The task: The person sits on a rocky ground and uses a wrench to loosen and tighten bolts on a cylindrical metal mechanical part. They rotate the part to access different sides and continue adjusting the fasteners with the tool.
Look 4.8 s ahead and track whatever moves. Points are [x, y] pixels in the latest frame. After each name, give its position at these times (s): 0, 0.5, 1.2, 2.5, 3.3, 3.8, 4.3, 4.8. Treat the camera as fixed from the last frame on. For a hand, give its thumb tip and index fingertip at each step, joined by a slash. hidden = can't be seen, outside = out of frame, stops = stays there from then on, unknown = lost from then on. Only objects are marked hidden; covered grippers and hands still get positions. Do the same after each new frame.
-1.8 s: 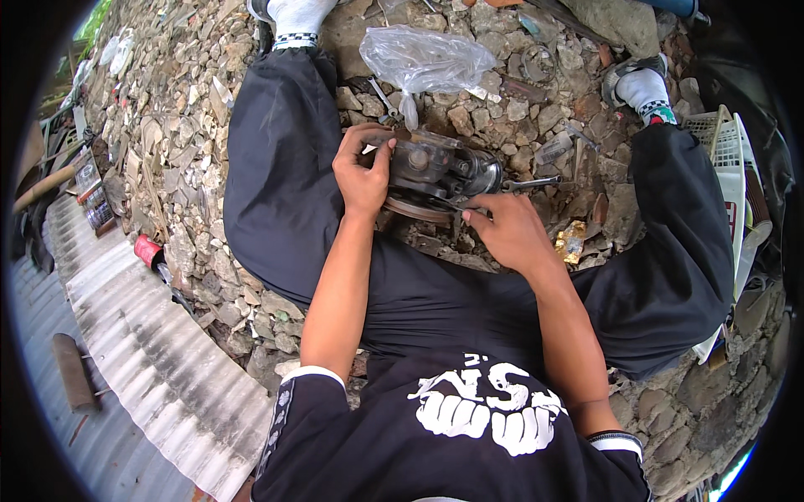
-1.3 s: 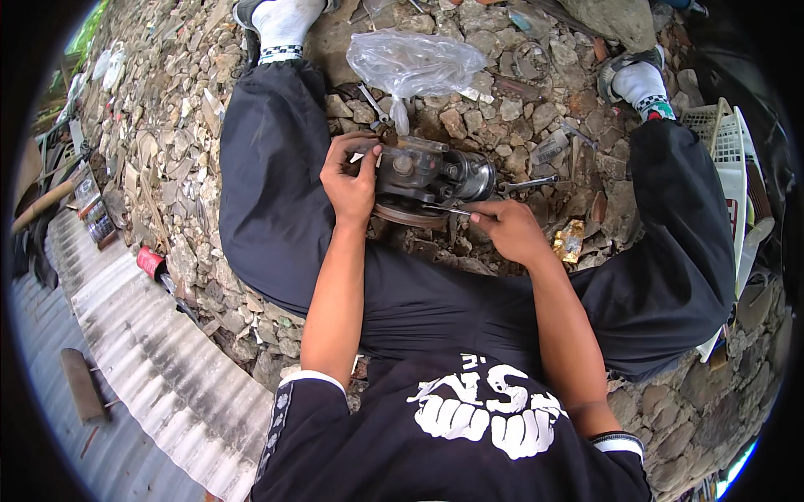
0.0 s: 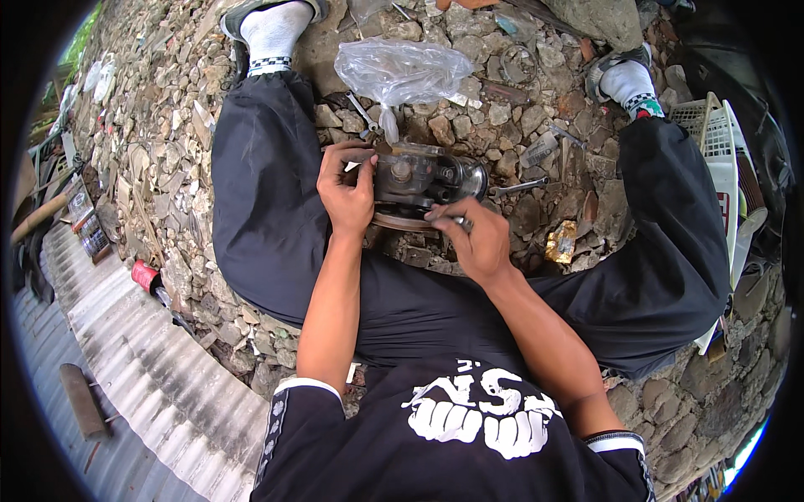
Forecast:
silver wrench: [455, 220] [454, 214] [448, 216] [432, 224] [449, 219] [452, 214] [457, 218] [464, 223]
right hand: [437, 216]/[443, 213] [473, 209]/[478, 205] [464, 218]/[462, 215] [443, 238]/[443, 230] [484, 233]/[463, 214] [489, 224]/[468, 210] [497, 226]/[482, 215] [487, 230]/[478, 221]

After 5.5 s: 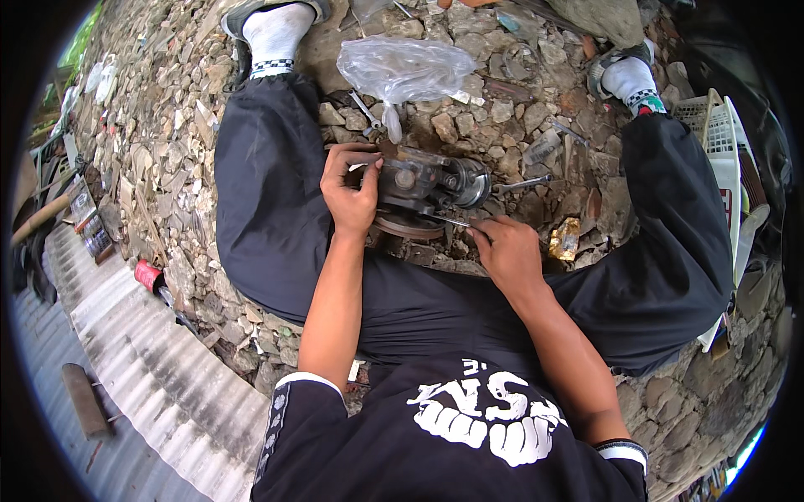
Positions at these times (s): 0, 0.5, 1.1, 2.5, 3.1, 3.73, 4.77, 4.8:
silver wrench: [457, 222] [457, 222] [498, 233] [511, 217] [464, 219] [459, 223] [441, 231] [442, 232]
left hand: [376, 160]/[374, 157] [374, 161]/[372, 156] [373, 159]/[370, 156] [379, 159]/[373, 137] [370, 161]/[366, 143] [371, 159]/[368, 143] stops
right hand: [474, 232]/[475, 223] [474, 232]/[472, 219] [504, 221]/[506, 213] [502, 214]/[488, 199] [469, 227]/[465, 213] [462, 229]/[459, 217] [447, 237]/[446, 226] [449, 240]/[446, 229]

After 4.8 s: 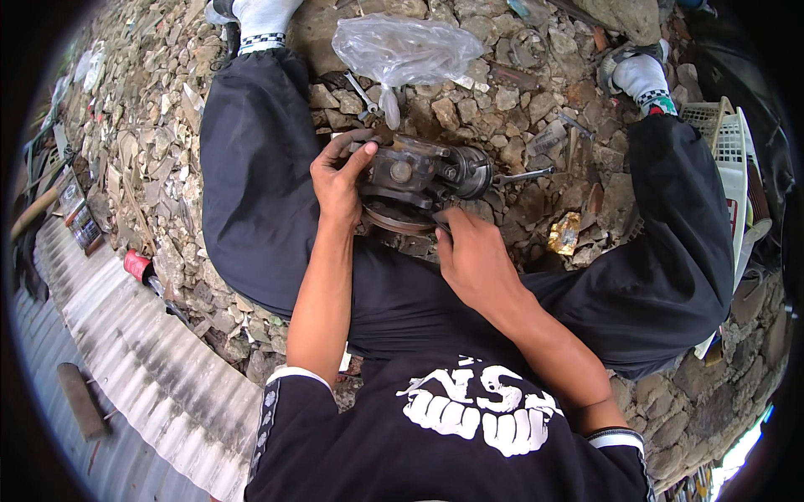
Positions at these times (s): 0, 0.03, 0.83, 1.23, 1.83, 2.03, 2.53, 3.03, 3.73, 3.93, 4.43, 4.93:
cylindrical metal mechanical part with pulley: [416, 181] [415, 181] [413, 179] [405, 169] [413, 178] [413, 178] [414, 182] [412, 178] [416, 177] [410, 176] stops
silver wrench: [440, 225] [441, 226] [474, 215] [460, 203] [456, 210] [447, 207] [435, 225] [459, 214] [445, 203] [450, 207] [466, 213] [458, 205]
left hand: [375, 146]/[369, 133] [374, 146]/[368, 133] [369, 145]/[364, 131] [359, 135]/[356, 123] [371, 139]/[366, 125] [374, 137]/[369, 123] [375, 143]/[371, 129] [369, 141]/[365, 127] [375, 135]/[371, 123] [370, 136]/[364, 124] [365, 139]/[359, 128] [360, 139]/[355, 128]
right hand: [447, 232]/[445, 220] [448, 235]/[446, 223] [490, 226]/[485, 212] [480, 213]/[473, 199] [462, 210]/[454, 206] [452, 205]/[458, 210] [441, 237]/[454, 248] [472, 218]/[476, 221] [448, 206]/[449, 202] [450, 210]/[456, 208] [481, 218]/[477, 209] [472, 208]/[469, 201]

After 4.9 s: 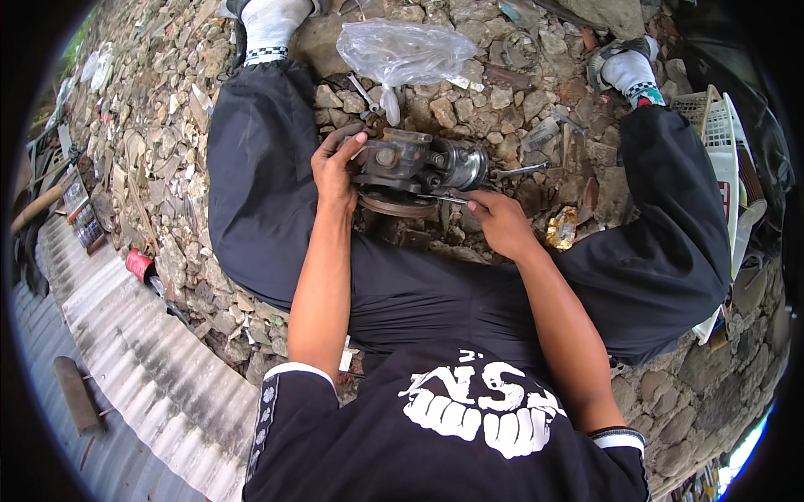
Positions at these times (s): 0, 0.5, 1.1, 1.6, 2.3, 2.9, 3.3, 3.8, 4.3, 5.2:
silver wrench: [457, 200] [436, 212] [455, 204] [454, 203] [451, 207] [445, 213] [435, 227] [462, 206] [452, 201] [462, 206]
left hand: [362, 135]/[357, 126] [366, 134]/[361, 125] [359, 135]/[355, 126] [363, 134]/[360, 123] [373, 134]/[370, 123] [370, 143]/[367, 132] [375, 144]/[372, 133] [374, 131]/[370, 126] stops
right hand: [471, 202]/[468, 196] [442, 225]/[442, 212] [467, 206]/[461, 205] [467, 203]/[455, 200] [454, 201]/[456, 209] [447, 199]/[448, 216] [436, 241]/[445, 248] [476, 211]/[473, 206] [463, 204]/[466, 210] [479, 210]/[480, 211]

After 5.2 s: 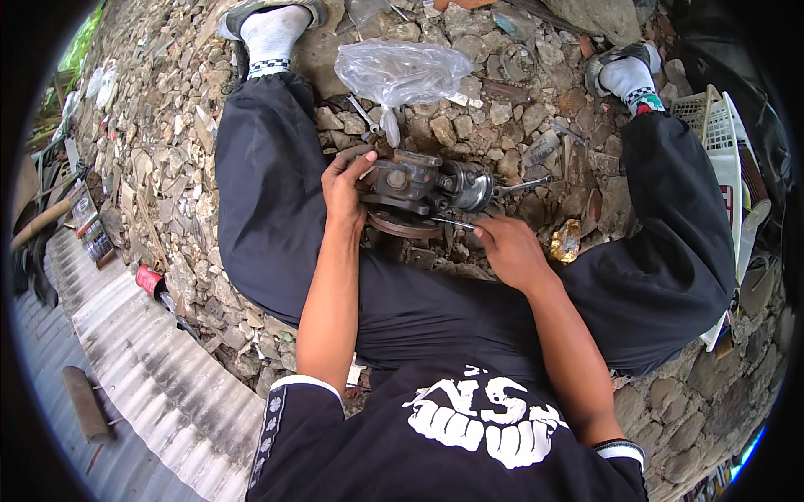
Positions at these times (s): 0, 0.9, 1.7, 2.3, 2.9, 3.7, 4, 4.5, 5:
silver wrench: [464, 225] [454, 222] [498, 215] [465, 238] [460, 233] [452, 221] [422, 233] [449, 224] [460, 224]
right hand: [481, 228]/[482, 229] [465, 227]/[465, 225] [485, 213]/[475, 217] [474, 240]/[466, 231] [472, 241]/[472, 231] [462, 226]/[454, 211] [442, 247]/[430, 231] [488, 248]/[464, 226] [475, 233]/[463, 216]

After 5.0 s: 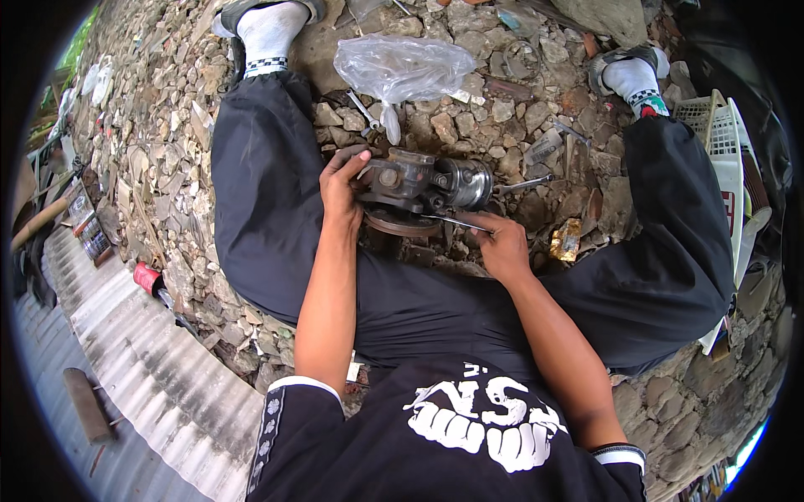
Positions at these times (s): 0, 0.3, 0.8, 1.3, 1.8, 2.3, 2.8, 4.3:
silver wrench: [460, 222] [458, 221] [449, 218] [448, 235] [465, 219] [450, 218] [452, 218] [470, 245]
right hand: [475, 232]/[463, 214] [465, 227]/[462, 215] [457, 226]/[461, 225] [457, 249]/[463, 250] [482, 226]/[474, 214] [462, 222]/[459, 214] [467, 223]/[463, 213] [462, 249]/[464, 236]

